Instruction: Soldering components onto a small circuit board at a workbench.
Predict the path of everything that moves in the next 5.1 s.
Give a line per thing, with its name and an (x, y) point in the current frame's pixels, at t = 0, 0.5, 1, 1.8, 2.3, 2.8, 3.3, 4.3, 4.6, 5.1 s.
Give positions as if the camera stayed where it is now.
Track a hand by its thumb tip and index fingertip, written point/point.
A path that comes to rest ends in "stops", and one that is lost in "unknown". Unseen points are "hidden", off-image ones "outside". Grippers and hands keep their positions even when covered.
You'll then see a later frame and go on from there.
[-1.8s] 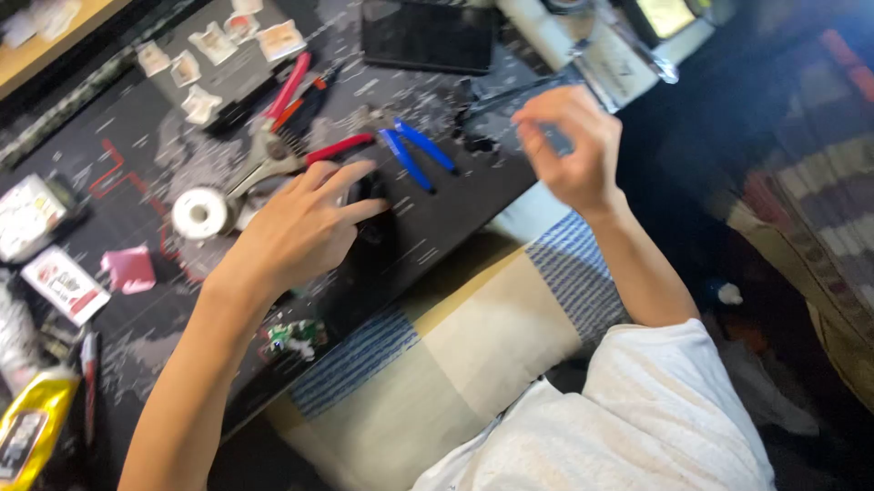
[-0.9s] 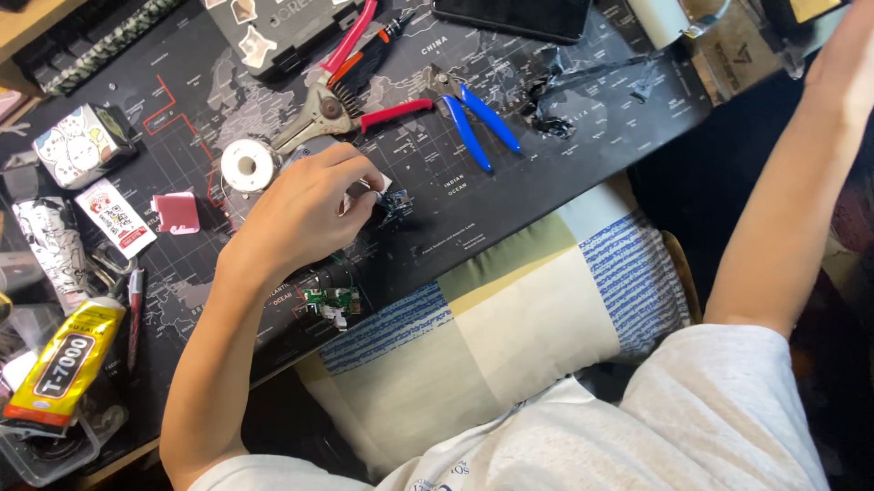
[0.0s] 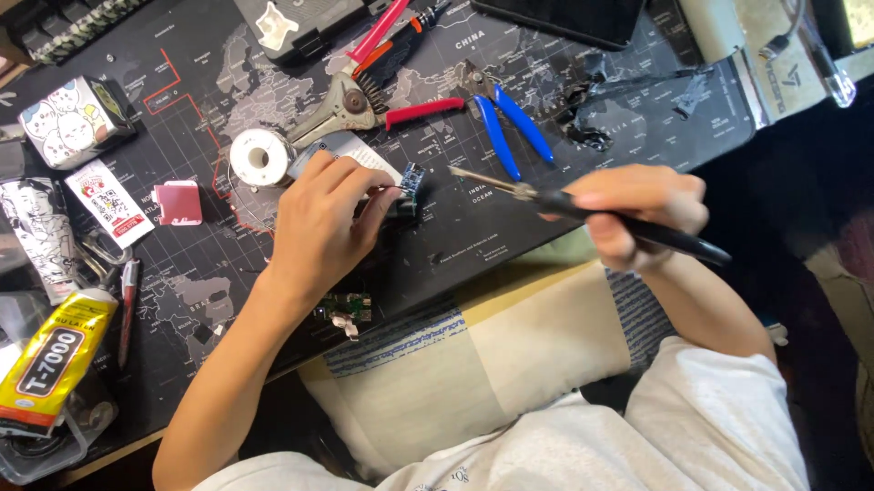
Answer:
black soldering iron: (587, 211) (537, 208) (520, 211) (520, 213) (527, 206) (544, 163) (547, 155) (546, 187) (549, 190) (562, 177)
small blue circuit board: (411, 180) (410, 173) (409, 168) (410, 167) (410, 168) (413, 173) (414, 177) (428, 187) stops
left hand: (392, 185)/(389, 189) (391, 171)/(383, 175) (390, 162)/(379, 176) (390, 162)/(380, 175) (383, 165)/(375, 176) (385, 194)/(374, 186) (407, 210)/(391, 189) (409, 208)/(406, 191) stops
right hand: (590, 209)/(582, 199) (521, 208)/(532, 202) (504, 217)/(509, 207) (501, 218)/(508, 208) (513, 206)/(521, 201) (522, 165)/(536, 157) (516, 143)/(528, 147) (515, 182)/(525, 180) (516, 187)/(528, 185) (527, 165)/(538, 173)

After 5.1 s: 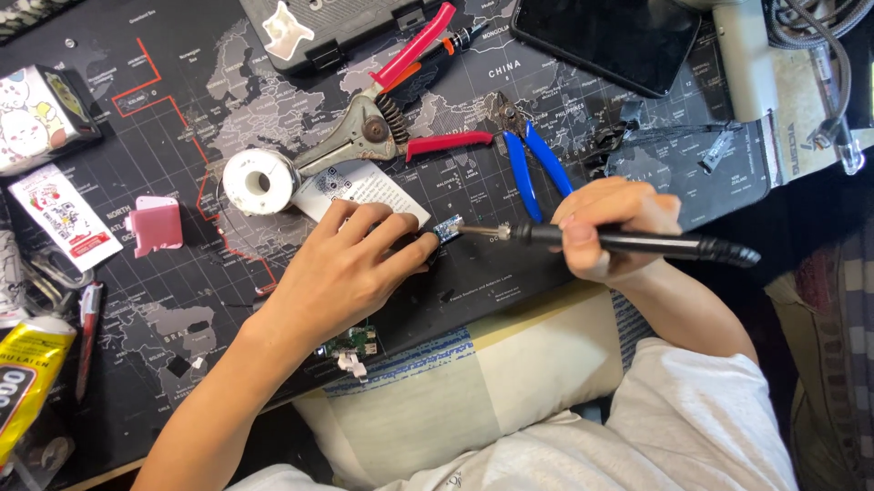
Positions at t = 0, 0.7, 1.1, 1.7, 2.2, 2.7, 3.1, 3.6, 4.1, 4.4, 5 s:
black soldering iron: (598, 240) (576, 291) (563, 319) (558, 320) (547, 331) (543, 321) (562, 313) (643, 217) outside outside outside
left hand: (430, 253)/(428, 238) (427, 265)/(429, 248) (429, 266)/(428, 249) (432, 265)/(430, 246) (429, 264)/(428, 248) (427, 266)/(427, 250) (425, 269)/(422, 257) (422, 282)/(424, 258) (412, 279)/(418, 262) (383, 243)/(402, 245) (371, 221)/(385, 212)
right hand: (562, 224)/(569, 229) (535, 280)/(534, 273) (526, 313)/(522, 297) (520, 320)/(520, 300) (513, 333)/(517, 309) (513, 329)/(516, 303) (541, 319)/(532, 296) (656, 217)/(642, 196) outside outside outside

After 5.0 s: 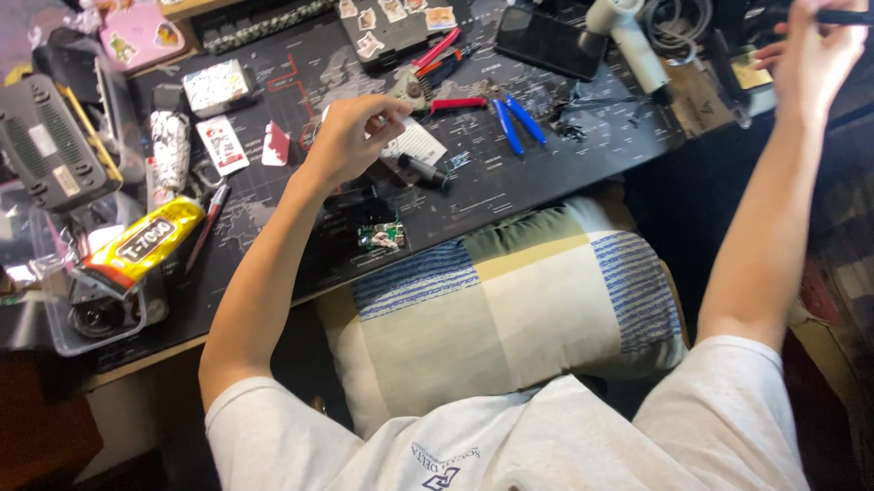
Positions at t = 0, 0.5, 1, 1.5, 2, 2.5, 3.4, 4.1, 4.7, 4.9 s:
black soldering iron: (822, 16) (780, 58) hidden hidden hidden hidden hidden hidden hidden hidden
black cylindrical battery with wires: (423, 170) (423, 170) (425, 172) (423, 176) (432, 173) (426, 162) (442, 154) (412, 178) (263, 255) (263, 249)
left hand: (401, 131)/(410, 116) (416, 164)/(424, 121) (422, 183)/(391, 160) (419, 181)/(404, 154) (407, 144)/(403, 147) (410, 137)/(413, 140) (434, 153)/(433, 144) (414, 181)/(421, 152) (260, 267)/(249, 241) (273, 255)/(265, 231)
right hand: outside/(811, 8) (805, 46)/(776, 47) (667, 149)/(665, 138) (433, 187)/(428, 133) (436, 184)/(424, 141) (431, 173)/(423, 150) (425, 169)/(423, 155) (424, 191)/(428, 151) (399, 205)/(386, 209) (401, 189)/(384, 192)

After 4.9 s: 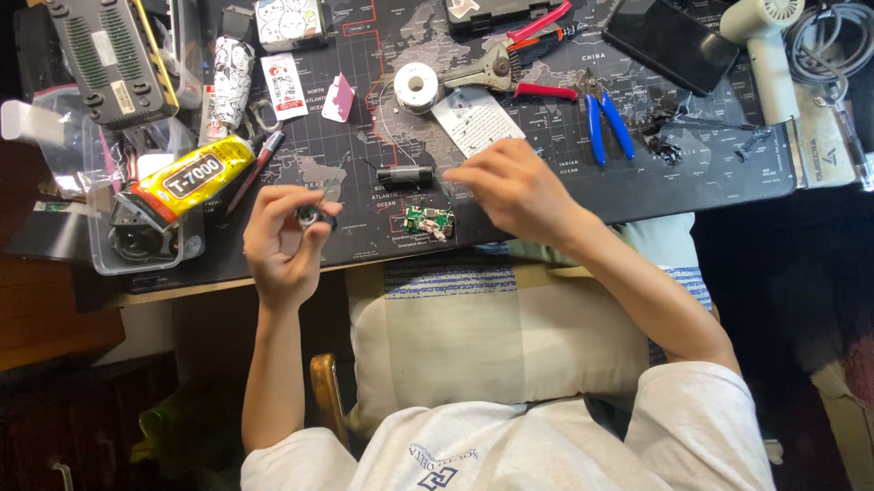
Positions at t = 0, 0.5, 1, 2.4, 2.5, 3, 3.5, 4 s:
black cylindrical battery with wires: (315, 217) (347, 219) (385, 217) (389, 195) (391, 195) (395, 197) (370, 195) (366, 228)
left hand: (324, 224)/(318, 195) (390, 225)/(393, 206) (425, 216)/(428, 216) (416, 219)/(407, 200) (416, 219)/(406, 202) (416, 214)/(402, 205) (403, 220)/(398, 201) (408, 233)/(412, 211)
right hand: (467, 176)/(449, 177) (615, 157)/(605, 156) (872, 121)/outside (457, 227)/(459, 207) (456, 227)/(458, 210) (456, 224)/(457, 210) (455, 224)/(459, 207) (495, 218)/(495, 210)

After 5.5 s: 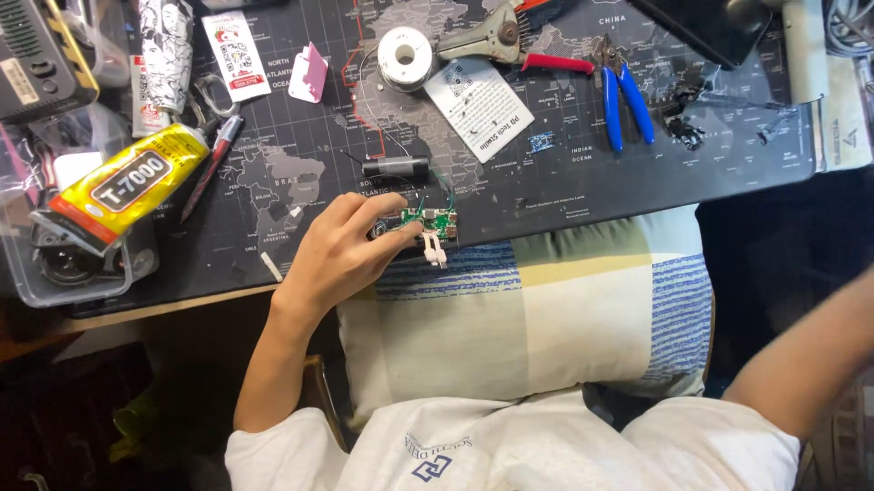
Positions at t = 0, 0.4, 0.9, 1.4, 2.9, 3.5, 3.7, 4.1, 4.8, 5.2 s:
black soldering iron: hidden (603, 219) (556, 238) (551, 244) (531, 258) (529, 259) (530, 262) (543, 255) (530, 267) (529, 272)
black cylindrical battery with wires: (384, 228) (375, 231) (371, 232) (368, 233) (233, 185) stops
left hand: (413, 227)/(411, 229) (402, 226)/(413, 218) (402, 223)/(416, 201) (405, 232)/(379, 185) (415, 228)/(398, 209) stops
right hand: outside/(855, 203) (582, 213)/(587, 206) (533, 227)/(535, 228) (534, 236)/(529, 232) (498, 241)/(501, 250) (497, 245)/(496, 252) (499, 248)/(498, 253) (514, 250)/(515, 249) (500, 253)/(501, 259) (500, 260)/(502, 263)

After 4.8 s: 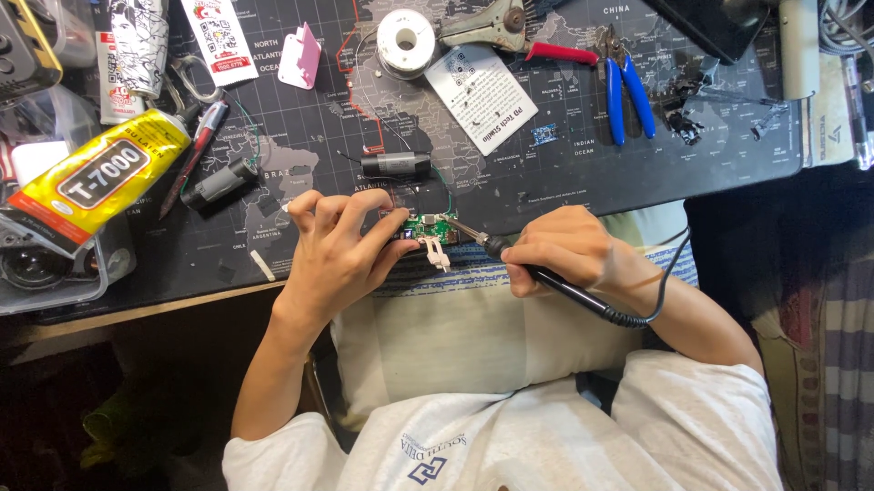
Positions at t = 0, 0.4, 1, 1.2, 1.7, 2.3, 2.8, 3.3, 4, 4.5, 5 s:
black soldering iron: (538, 271) (537, 276) (517, 228) (470, 194) (488, 168) (538, 263) (497, 275) (498, 281) (552, 276) (694, 244) outside
green circuit board with white connector: (430, 228) (429, 231) (430, 238) (431, 240) (429, 241) (428, 239) (426, 238) (427, 238) (426, 242) (440, 231) outside
left hand: (412, 233)/(402, 214) (415, 235)/(403, 216) (414, 241)/(403, 222) (414, 243)/(401, 223) (414, 244)/(401, 224) (416, 247)/(396, 225) (412, 245)/(395, 226) (414, 244)/(394, 227) (413, 249)/(395, 230) (420, 250)/(403, 215) outside
right hand: (508, 258)/(508, 263) (508, 265)/(509, 267) (493, 244)/(488, 239) (466, 211)/(457, 211) (487, 190)/(466, 190) (508, 263)/(514, 253) (474, 272)/(482, 269) (474, 275)/(481, 273) (534, 283)/(537, 269) (692, 244)/(708, 225) outside

